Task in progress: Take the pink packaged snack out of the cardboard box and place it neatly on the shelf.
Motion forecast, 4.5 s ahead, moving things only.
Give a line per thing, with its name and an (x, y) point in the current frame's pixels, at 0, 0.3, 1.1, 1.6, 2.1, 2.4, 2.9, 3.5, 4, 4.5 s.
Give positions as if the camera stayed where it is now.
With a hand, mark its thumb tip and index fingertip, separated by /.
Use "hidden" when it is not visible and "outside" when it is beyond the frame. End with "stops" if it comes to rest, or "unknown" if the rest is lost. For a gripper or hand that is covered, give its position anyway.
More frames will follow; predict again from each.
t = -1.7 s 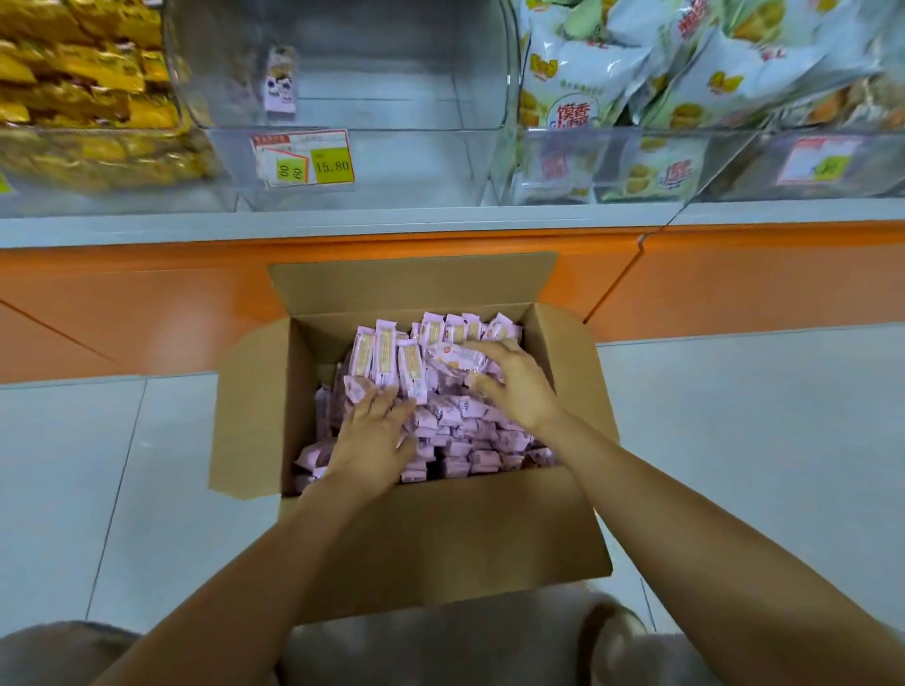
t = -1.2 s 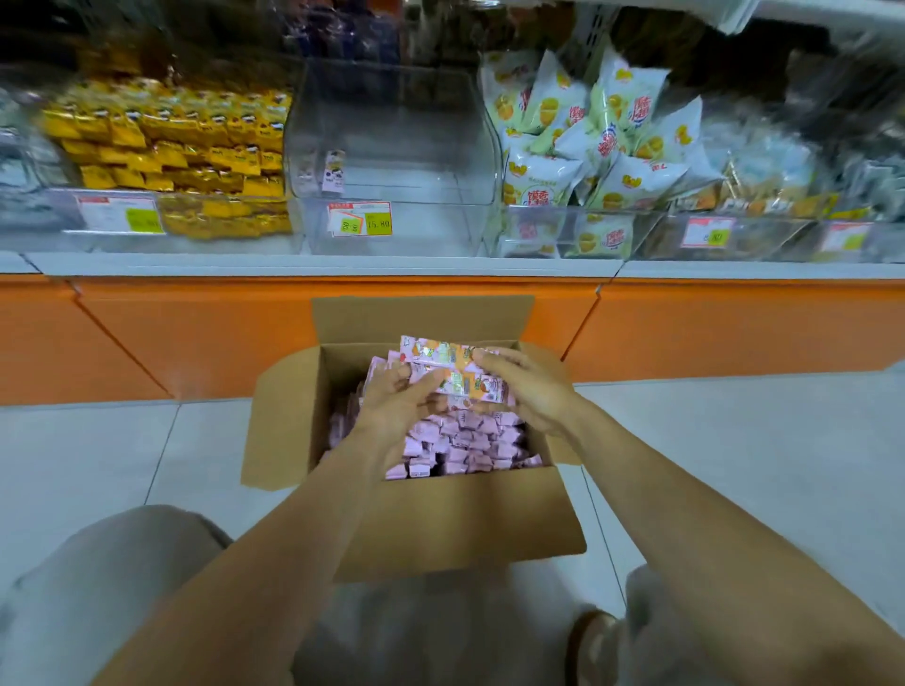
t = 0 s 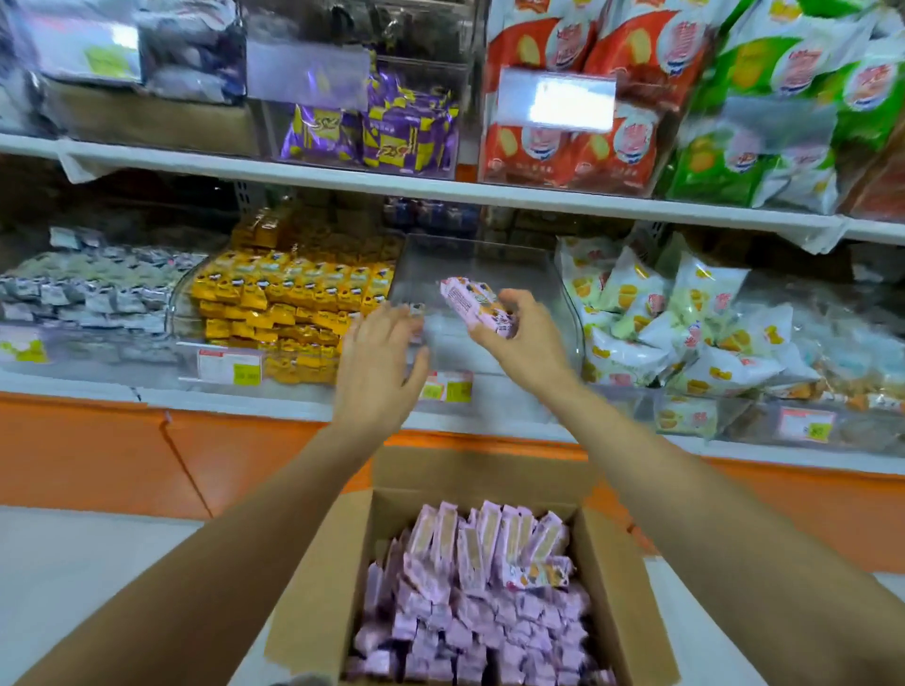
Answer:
pair of pink snack packets: (477, 304) (458, 312) (439, 327) stops
pair of pink snack packets: hidden hidden hidden hidden (526, 600) (527, 565) (489, 537) (470, 476) (479, 315) (473, 329)
left hand: (424, 345)/(419, 325) (413, 350)/(406, 318) (471, 489)/(475, 473) (484, 636)/(494, 590) (482, 598)/(482, 562) (529, 598)/(520, 573) (490, 567)/(477, 540) (465, 469)/(455, 468) (437, 376)/(435, 352) (436, 379)/(437, 346)
right hand: (466, 327)/(494, 300) (446, 310)/(472, 316) (487, 450)/(484, 461) (511, 630)/(507, 584) (536, 566)/(528, 559) (551, 535)/(543, 529) (532, 531)/(520, 525) (467, 531)/(485, 478) (477, 321)/(499, 336) (462, 320)/(486, 320)

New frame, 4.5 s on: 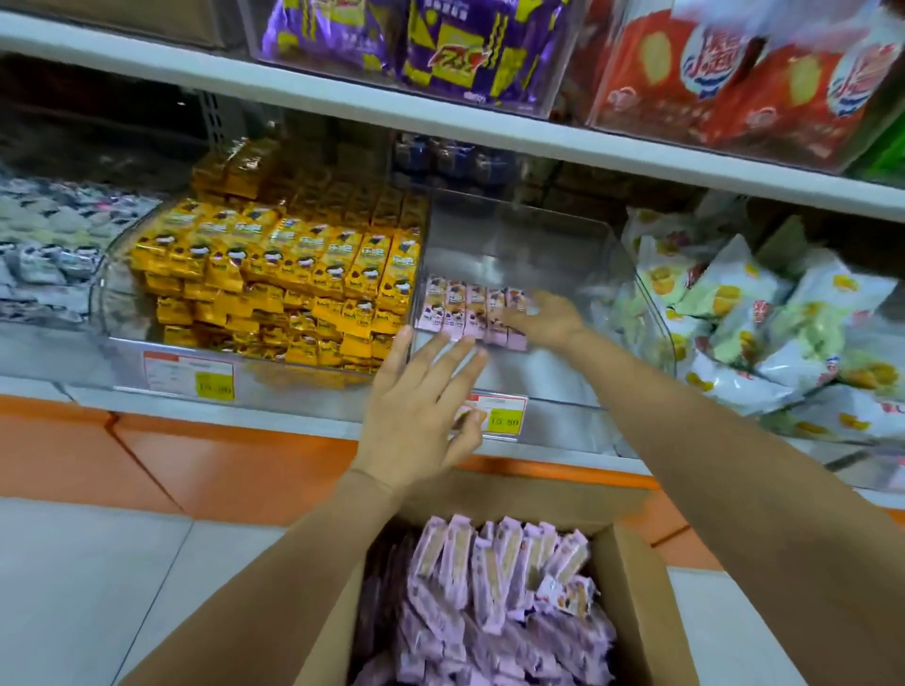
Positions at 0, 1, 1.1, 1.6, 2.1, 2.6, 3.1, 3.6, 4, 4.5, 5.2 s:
pink snack packet: hidden hidden (497, 620) (503, 656) (497, 630) (493, 638) (490, 630) (474, 641) (480, 632) (482, 641) (488, 612)
pink snack packet: hidden (525, 631) (535, 612) (553, 623) (548, 578) (526, 619) (521, 625) (499, 628) (506, 621) (512, 616) (507, 578)
pink snack packet: hidden hidden hidden hidden hidden hidden hidden (548, 648) (557, 619) (545, 604) (538, 586)
left hand: (472, 399)/(474, 352) (509, 628)/(503, 599) (503, 605)/(491, 586) (511, 607)/(476, 608) (516, 626)/(493, 577) (502, 628)/(477, 611) (513, 602)/(497, 603) (517, 626)/(493, 607) (527, 604)/(481, 584) (524, 617)/(517, 609) (528, 621)/(507, 618)
right hand: (496, 308)/(522, 306) (551, 638)/(543, 622) (561, 618)/(554, 609) (588, 608)/(567, 597) (564, 633)/(560, 581) (559, 662)/(541, 612) (531, 668)/(529, 628) (549, 673)/(557, 625) (573, 621)/(566, 616) (562, 638)/(551, 615) (523, 640)/(529, 593)

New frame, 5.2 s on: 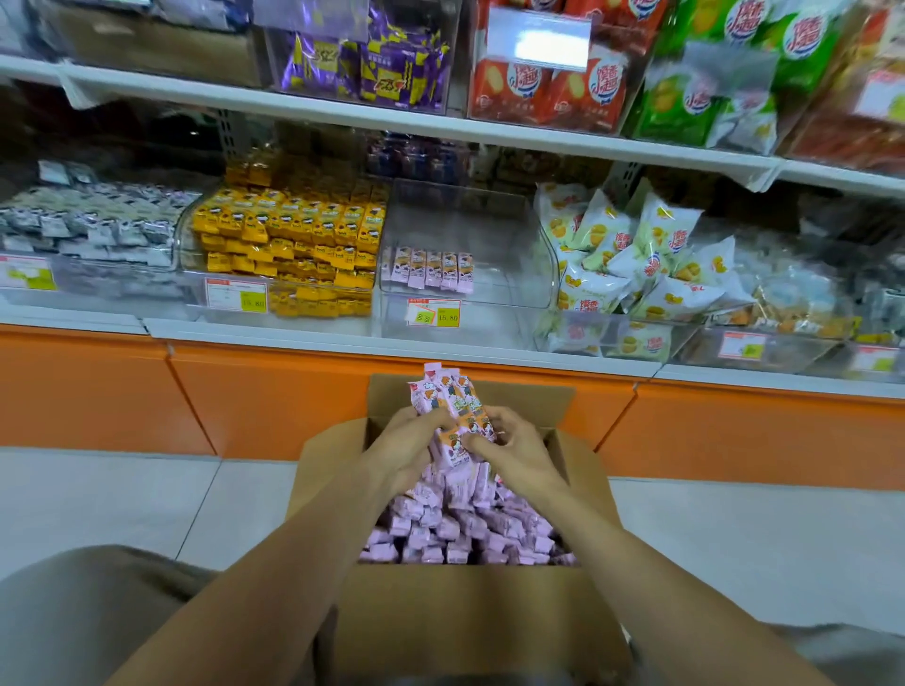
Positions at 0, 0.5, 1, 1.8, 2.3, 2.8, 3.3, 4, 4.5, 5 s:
pink snack packet: (440, 421) (432, 279) (418, 260) (478, 249) (512, 276) (511, 281) (514, 276) (506, 278) stops
pink snack packet: (451, 403) (478, 242) (480, 269) hidden hidden hidden hidden (476, 275) stops
pink snack packet: (471, 406) (495, 236) (492, 265) hidden hidden hidden hidden (491, 276) stops
left hand: (464, 423)/(452, 427) (436, 259)/(432, 249) (417, 245)/(401, 227) (443, 244)/(447, 257) (425, 301)/(428, 280) (424, 301)/(428, 283) (424, 300)/(426, 284) (419, 351)/(425, 327) (455, 552)/(457, 537) (458, 492)/(447, 500)
right hand: (463, 438)/(467, 415) (486, 252)/(503, 265) (475, 268)/(505, 274) (472, 257)/(482, 233) (503, 264)/(519, 278) (497, 284)/(506, 279) (507, 285)/(512, 274) (458, 279)/(453, 277) (485, 553)/(485, 544) (510, 497)/(509, 500)

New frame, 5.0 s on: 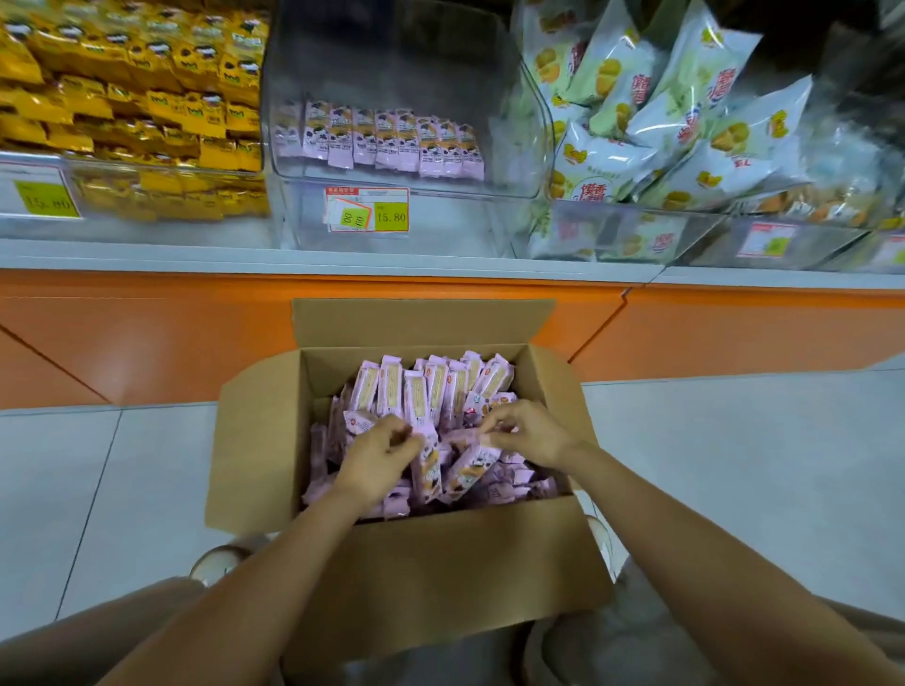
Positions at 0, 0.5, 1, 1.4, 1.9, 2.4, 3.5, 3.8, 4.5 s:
pink snack packet: (426, 467) (427, 467) (436, 460) (402, 437) (418, 417) (375, 362) (327, 181) (314, 193) (314, 193)
pink snack packet: (471, 468) (474, 431) (447, 431) (455, 427) (437, 403) (410, 353) (358, 192) (346, 176) (348, 193)
left hand: (421, 439)/(409, 451) (402, 420)/(405, 431) (425, 418)/(428, 430) (401, 434)/(355, 426) (437, 424)/(429, 420) (417, 370)/(404, 352) (323, 237)/(291, 145) (315, 236)/(287, 139) (410, 478)/(419, 442)
right hand: (483, 437)/(482, 439) (507, 413)/(508, 420) (472, 439)/(457, 423) (484, 441)/(474, 429) (463, 421)/(451, 402) (440, 356)/(431, 323) (328, 157)/(331, 158) (343, 159)/(341, 143) (499, 457)/(499, 441)

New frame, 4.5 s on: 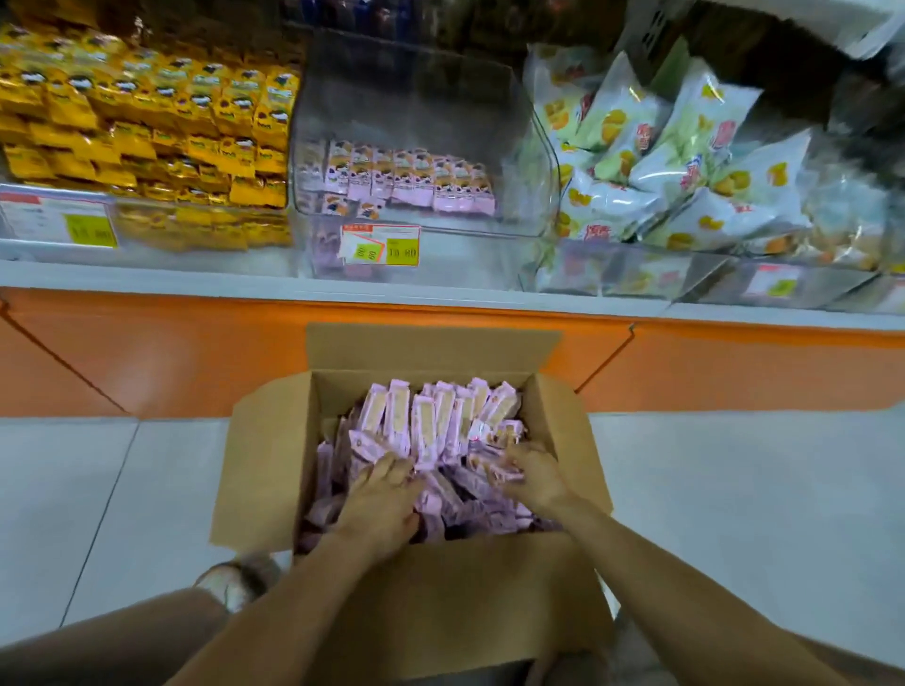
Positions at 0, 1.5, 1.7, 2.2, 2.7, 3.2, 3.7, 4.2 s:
pink snack packet: hidden (428, 440) (430, 431) (438, 417) (413, 168) (396, 220) (386, 225) (386, 225)
pink snack packet: hidden (492, 420) (484, 425) (465, 433) (446, 197) (419, 223) (411, 229) (411, 229)
left hand: (412, 504)/(422, 467) (432, 453)/(419, 444) (433, 438)/(418, 425) (458, 445)/(438, 418) (349, 244)/(338, 199) (332, 269)/(335, 188) (321, 276)/(329, 191) (368, 510)/(379, 474)
right hand: (502, 486)/(503, 470) (491, 443)/(495, 427) (484, 397)/(489, 395) (457, 400)/(458, 390) (447, 122)/(441, 145) (400, 202)/(411, 207) (393, 194)/(411, 190) (413, 463)/(410, 456)

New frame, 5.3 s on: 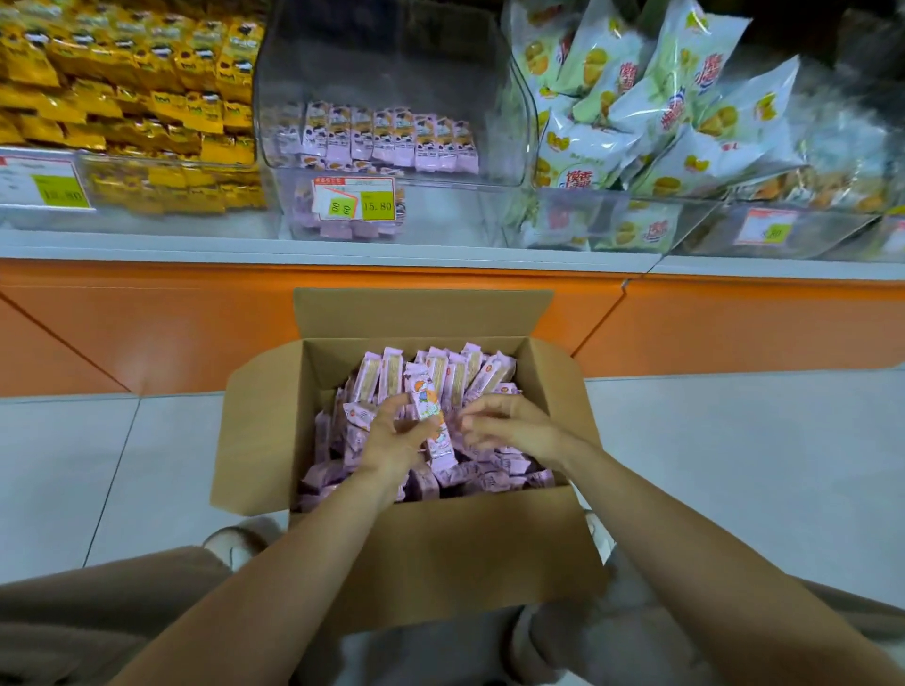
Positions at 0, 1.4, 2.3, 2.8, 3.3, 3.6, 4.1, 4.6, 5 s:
pink snack packet: (431, 421) (392, 372) (436, 140) (416, 200) stops
pink snack packet: hidden (421, 362) (460, 135) (440, 202) stops
pink snack packet: hidden hidden hidden hidden hidden (387, 380) (387, 380) (396, 389) (408, 405)
pink snack packet: hidden hidden hidden hidden hidden (408, 393) (414, 392) (427, 375) (436, 393)
left hand: (437, 420)/(422, 402) (423, 388)/(418, 376) (357, 246)/(363, 160) (344, 247)/(363, 160) (349, 321)/(359, 297) (349, 468)/(362, 423) (384, 443)/(385, 406) (399, 372)/(393, 382) (417, 410)/(398, 382)
right hand: (464, 425)/(460, 419) (441, 404)/(447, 416) (438, 110)/(452, 94) (417, 178)/(430, 166) (393, 119)/(378, 124) (408, 391)/(403, 378) (414, 415)/(424, 399) (436, 396)/(437, 374) (426, 411)/(438, 380)

